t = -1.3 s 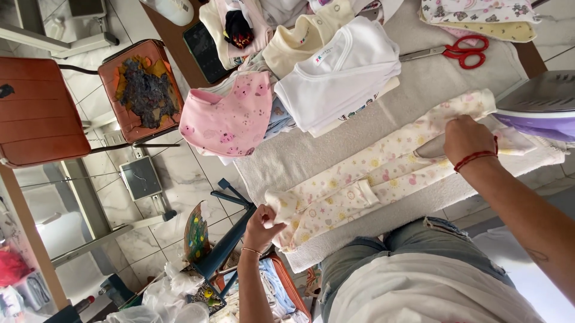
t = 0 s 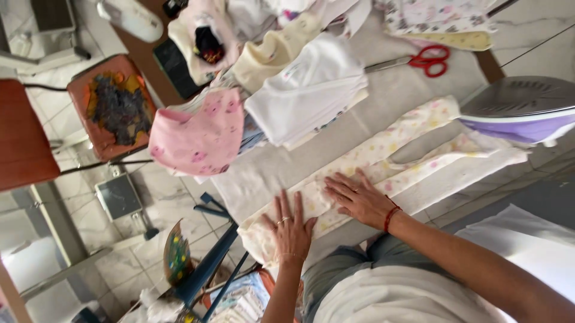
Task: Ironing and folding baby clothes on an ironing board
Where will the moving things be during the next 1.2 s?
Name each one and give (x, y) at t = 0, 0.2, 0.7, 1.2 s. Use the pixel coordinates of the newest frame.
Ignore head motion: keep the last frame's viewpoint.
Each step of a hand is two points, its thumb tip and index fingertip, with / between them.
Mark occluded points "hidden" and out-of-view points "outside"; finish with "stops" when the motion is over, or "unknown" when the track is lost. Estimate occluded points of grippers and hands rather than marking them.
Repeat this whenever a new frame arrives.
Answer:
cream patterned baby sleepsuit: (346, 184) (346, 184) (340, 176) (321, 207)
left hand: (314, 216)/(297, 193) (346, 200)/(331, 175) (431, 124)/(428, 109) (281, 223)/(295, 201)
right hand: (336, 206)/(325, 189) (399, 188)/(399, 176) (451, 146)/(459, 155) (347, 243)/(343, 240)

